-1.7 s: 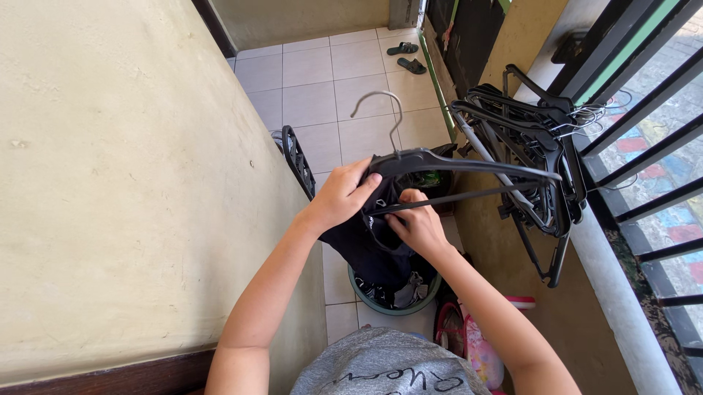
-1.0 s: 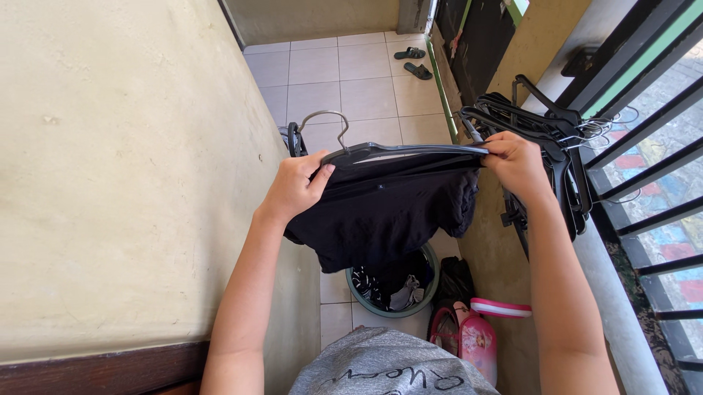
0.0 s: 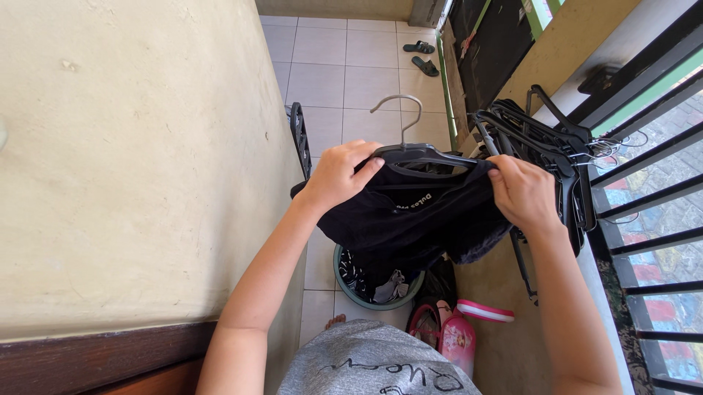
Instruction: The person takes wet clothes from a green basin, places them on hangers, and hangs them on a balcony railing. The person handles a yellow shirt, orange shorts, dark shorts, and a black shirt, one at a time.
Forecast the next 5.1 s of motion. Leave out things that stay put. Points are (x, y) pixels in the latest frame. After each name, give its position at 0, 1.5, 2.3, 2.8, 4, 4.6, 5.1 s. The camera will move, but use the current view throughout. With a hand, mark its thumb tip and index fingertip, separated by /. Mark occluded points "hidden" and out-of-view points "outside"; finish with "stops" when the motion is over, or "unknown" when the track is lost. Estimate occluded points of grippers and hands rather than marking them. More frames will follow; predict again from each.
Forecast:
black T-shirt: (404, 219) (477, 270) outside outside hidden hidden hidden
black plastic hanger: (411, 157) (536, 203) outside outside hidden hidden hidden
left hand: (380, 160)/(379, 150) (471, 186)/(469, 173) (580, 340)/(590, 326) outside unknown
right hand: (493, 166)/(492, 163) (590, 293)/(595, 289) outside outside unknown

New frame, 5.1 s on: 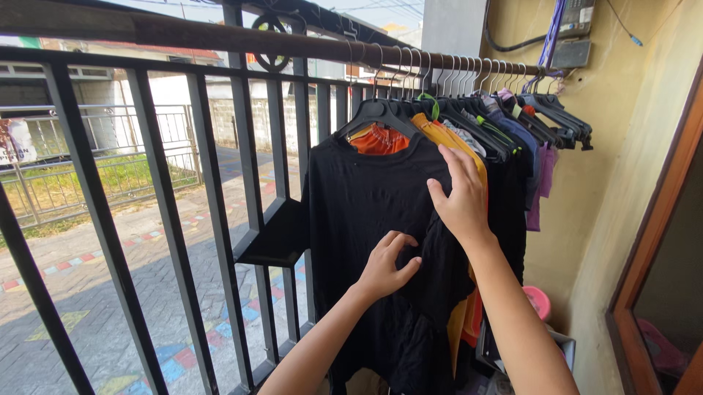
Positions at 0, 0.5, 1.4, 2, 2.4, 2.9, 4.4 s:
black T-shirt: (384, 258) (370, 262) (371, 267) (389, 293) (389, 304) (373, 298) (351, 377)
left hand: (418, 261)/(413, 244) (398, 312)/(392, 309) (400, 359)/(396, 357) outside outside outside outside
right hand: (432, 181)/(442, 146) (421, 309)/(421, 290) (486, 334)/(478, 320) (450, 389)/(448, 370) outside/(481, 382) outside/(453, 394) outside

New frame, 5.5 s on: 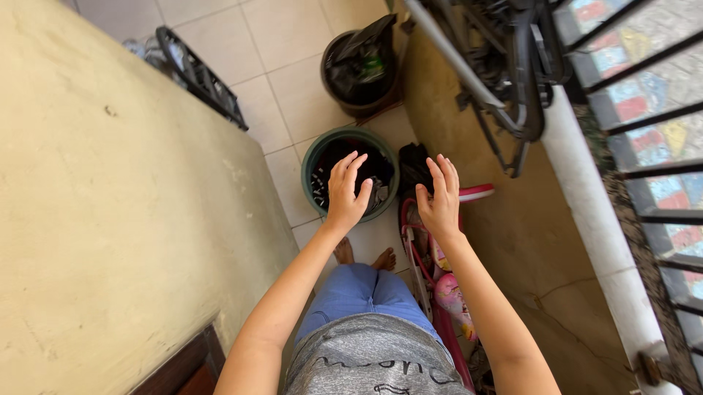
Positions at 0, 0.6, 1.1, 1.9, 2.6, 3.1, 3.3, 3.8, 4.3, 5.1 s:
dark shorts: (360, 165) (360, 165) (360, 165) (348, 157) (356, 154) (361, 148) (366, 143) (369, 155) (357, 152) (336, 159)
left hand: (369, 180)/(364, 156) (308, 191)/(299, 174) (310, 190)/(303, 177) (318, 187)/(314, 177) (319, 184)/(315, 174) (319, 174)/(314, 164) (318, 168)/(312, 156) (318, 160)/(285, 133) (304, 142)/(321, 142) (312, 114)/(312, 98)
right hand: (420, 185)/(430, 161) (377, 183)/(375, 165) (365, 179)/(363, 167) (344, 173)/(338, 149) (350, 165)/(350, 157) (356, 140)/(356, 137) (364, 131)/(363, 126) (384, 107)/(367, 107) (393, 105)/(382, 110) (346, 125)/(349, 86)

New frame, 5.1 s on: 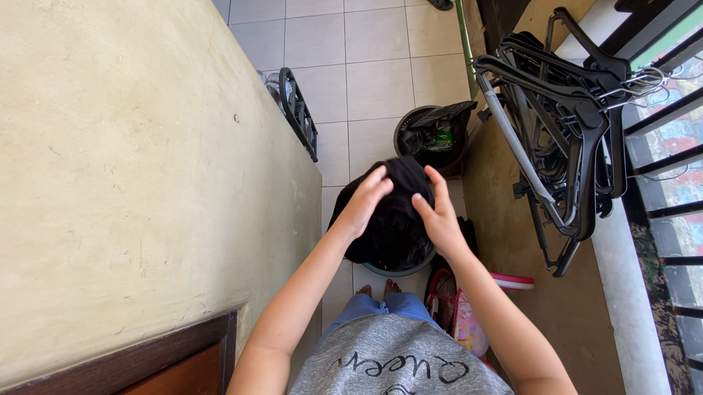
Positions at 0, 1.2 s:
left hand: (388, 181)/(390, 167) (384, 195)/(374, 174)
right hand: (414, 197)/(425, 168) (420, 167)/(405, 167)

